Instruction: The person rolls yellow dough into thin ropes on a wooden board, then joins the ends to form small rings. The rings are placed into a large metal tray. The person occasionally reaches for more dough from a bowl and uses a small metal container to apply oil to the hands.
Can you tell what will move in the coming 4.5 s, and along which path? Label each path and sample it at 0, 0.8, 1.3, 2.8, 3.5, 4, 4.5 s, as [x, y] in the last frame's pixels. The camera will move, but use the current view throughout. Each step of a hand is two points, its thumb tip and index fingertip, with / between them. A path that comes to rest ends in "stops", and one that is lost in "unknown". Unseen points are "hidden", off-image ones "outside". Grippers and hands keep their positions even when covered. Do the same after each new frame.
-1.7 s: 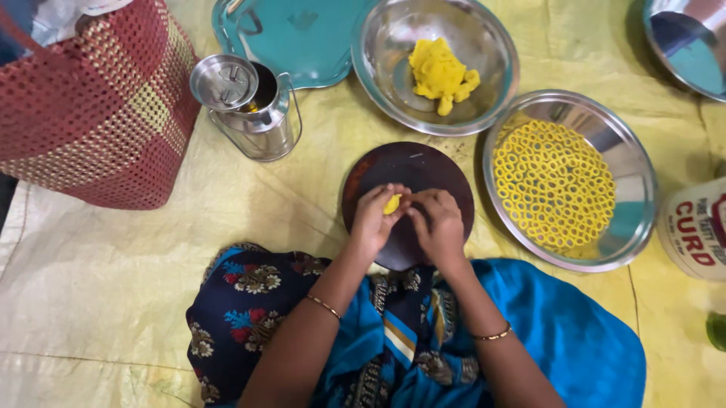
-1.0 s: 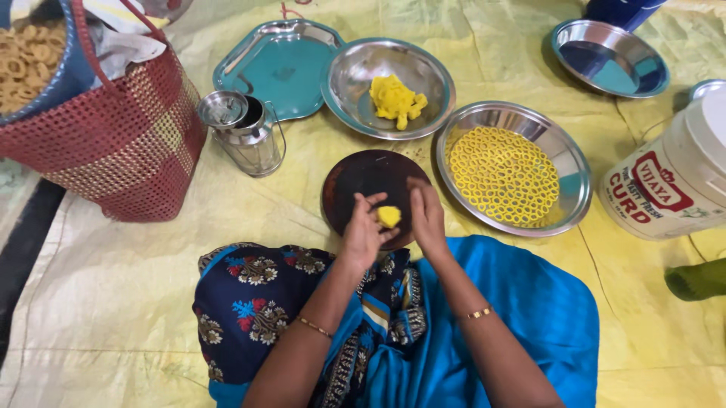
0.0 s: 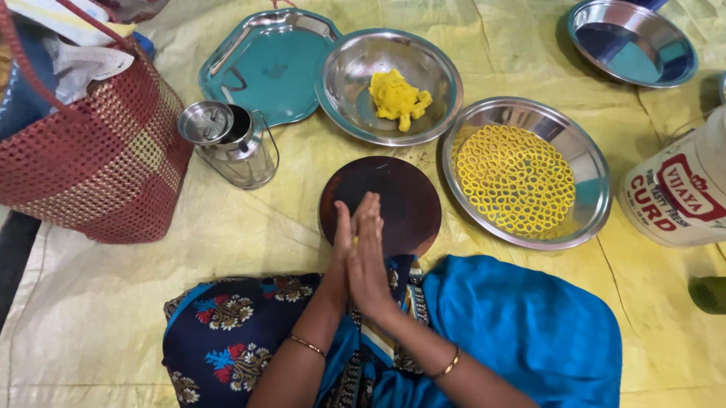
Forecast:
small piece of yellow dough: [356, 239] [364, 213] [356, 216] [349, 238] [330, 308] outside hidden
left hand: [337, 205]/[372, 193] [334, 210]/[368, 195] [331, 209]/[362, 195] [341, 211]/[351, 206] [363, 322]/[345, 259] [47, 406]/[22, 389] [208, 387]/[201, 376]
right hand: [359, 246]/[375, 215] [372, 187]/[381, 169] [360, 190]/[370, 171] [351, 204]/[358, 185] [374, 266]/[368, 262] [431, 284]/[420, 274] [456, 262]/[447, 253]

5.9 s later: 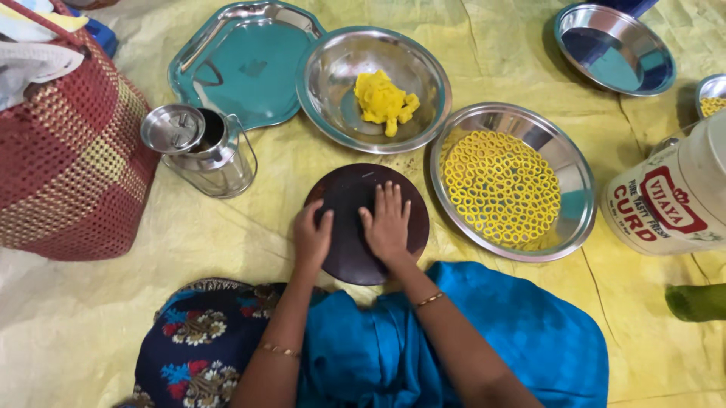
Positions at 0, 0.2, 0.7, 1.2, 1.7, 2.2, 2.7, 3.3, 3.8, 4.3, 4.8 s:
small piece of yellow dough: hidden hidden hidden [377, 238] [377, 233] [376, 228] [376, 222] [379, 222] stops
round steel can lid: [172, 128] [172, 128] [172, 128] [172, 128] [172, 128] [172, 128] [172, 124] [358, 203] [358, 198] [320, 187] [281, 175]
left hand: [331, 211]/[321, 200] [323, 231]/[301, 211] [325, 230]/[306, 222] [326, 227]/[308, 220] [329, 229]/[312, 219] [257, 187]/[247, 168] [171, 150]/[165, 140] [332, 239]/[336, 213] [324, 229]/[332, 218] [293, 212]/[296, 208] [254, 202]/[261, 196]
right hand: [364, 209]/[383, 186] [344, 236]/[363, 208] [370, 157]/[393, 128] [330, 245]/[346, 215] [342, 190]/[361, 155] [331, 205]/[334, 179] [366, 223]/[363, 207] [306, 240]/[317, 184] [307, 275]/[315, 214] [412, 193]/[372, 172] [405, 178]/[343, 161]

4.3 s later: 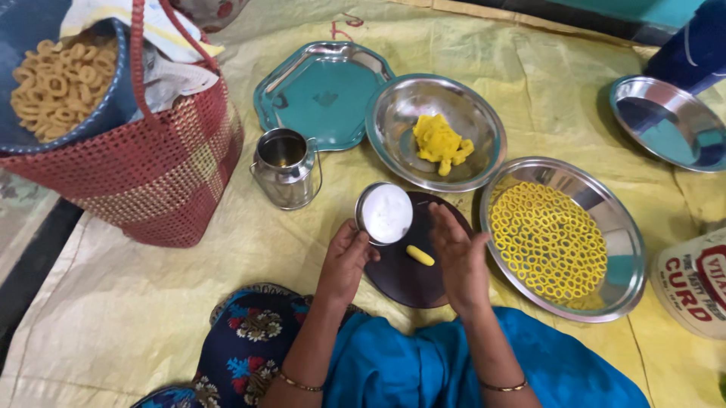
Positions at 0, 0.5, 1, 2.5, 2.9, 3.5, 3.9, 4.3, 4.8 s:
round steel can lid: [385, 213] [353, 197] [327, 211] [284, 206] [250, 203] [248, 204] [256, 206] [268, 203] [284, 196]
small steel oil ladle: hidden hidden hidden [248, 155] [264, 158] [272, 149] [266, 151] [252, 153] [262, 192]
left hand: [364, 233]/[368, 229] [336, 218]/[341, 213] [318, 223]/[320, 218] [272, 222]/[277, 220] [237, 220]/[241, 216] [237, 219]/[239, 217] [244, 222]/[247, 217] [256, 224]/[256, 220] [266, 219]/[267, 213]
right hand: [485, 233]/[443, 208] [480, 218]/[422, 195] [327, 177]/[325, 149] [273, 150]/[266, 145] [292, 195]/[279, 185] [305, 212]/[292, 202] [297, 206]/[285, 196] [293, 150]/[291, 141] [299, 169]/[295, 159]

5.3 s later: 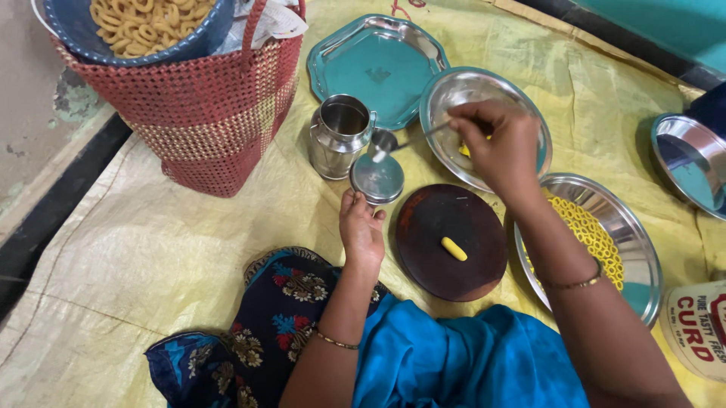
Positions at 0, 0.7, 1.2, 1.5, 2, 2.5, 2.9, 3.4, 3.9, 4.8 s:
small piece of yellow dough: [454, 248] [454, 248] [454, 248] [454, 248] [454, 248] hidden hidden hidden [442, 239] [440, 246]
round steel can lid: [377, 178] [370, 181] [372, 173] [402, 185] [401, 188] [405, 188] [406, 186] [409, 186] [371, 119] [356, 108]
small steel oil ladle: [397, 143] [359, 105] hidden hidden hidden hidden hidden hidden hidden hidden
left hand: [359, 192]/[360, 187] [356, 195]/[357, 191] [376, 187]/[379, 183] [384, 194]/[384, 190] [381, 196]/[382, 194] [387, 194]/[391, 192] [385, 193]/[386, 191] [390, 192]/[391, 190] [365, 143]/[362, 133] [424, 222]/[424, 201]
right hand: [453, 120]/[452, 111] [357, 107]/[359, 98] [364, 173]/[364, 132] [485, 146]/[455, 114] [475, 194]/[475, 175] [421, 238]/[440, 212] [445, 214]/[470, 187] [439, 206]/[460, 181] [425, 238]/[448, 211] [421, 255]/[445, 227]

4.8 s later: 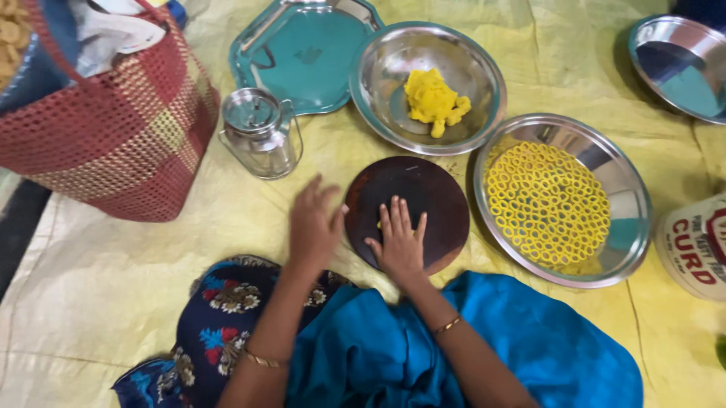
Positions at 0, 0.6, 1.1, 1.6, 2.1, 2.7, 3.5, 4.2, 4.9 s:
small piece of yellow dough: [380, 226] [388, 196] [391, 244] [393, 195] [392, 211] [404, 211] [401, 207] [388, 233] [388, 255]
left hand: [341, 209]/[335, 188] [347, 234]/[347, 212] [346, 230]/[343, 216] [344, 229]/[345, 221] [406, 292]/[400, 253] [410, 196]/[389, 161] [415, 182]/[392, 150] [447, 239]/[429, 197] [447, 292]/[436, 246]
right hand: [366, 239]/[384, 204] [385, 179]/[405, 146] [365, 274]/[380, 234] [362, 172]/[380, 139] [457, 245]/[479, 217] [430, 240]/[447, 216] [448, 228]/[460, 210] [476, 222]/[483, 209] [479, 223]/[483, 210]

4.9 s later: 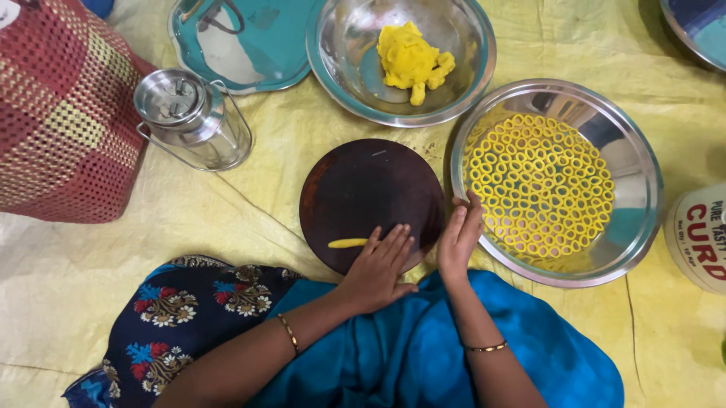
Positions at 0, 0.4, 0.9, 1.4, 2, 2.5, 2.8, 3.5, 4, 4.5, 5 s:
small piece of yellow dough: [361, 243] [362, 190] [365, 238] [363, 190] [363, 227] [378, 199] [385, 220] [398, 222] [380, 240] [378, 228] [384, 214]
short strip of yellow dough: hidden hidden hidden hidden hidden hidden hidden hidden [331, 187] [384, 92] [384, 92]
left hand: [420, 287]/[411, 235] [437, 182]/[426, 139] [422, 290]/[418, 236] [442, 189]/[433, 144] [420, 272]/[428, 224] [367, 207]/[370, 192] [381, 220]/[378, 212] [369, 214]/[364, 219] [322, 165]/[328, 168] [398, 216]/[397, 180] [390, 205]/[370, 159]
right hand: [462, 208]/[469, 192] [462, 207]/[473, 193] [463, 208]/[474, 194] [469, 211]/[477, 193] [463, 211]/[471, 194] [434, 211]/[439, 198] [386, 237]/[392, 211] [396, 226]/[397, 215] [390, 231]/[393, 218] [396, 223]/[395, 213] [412, 217]/[416, 207]

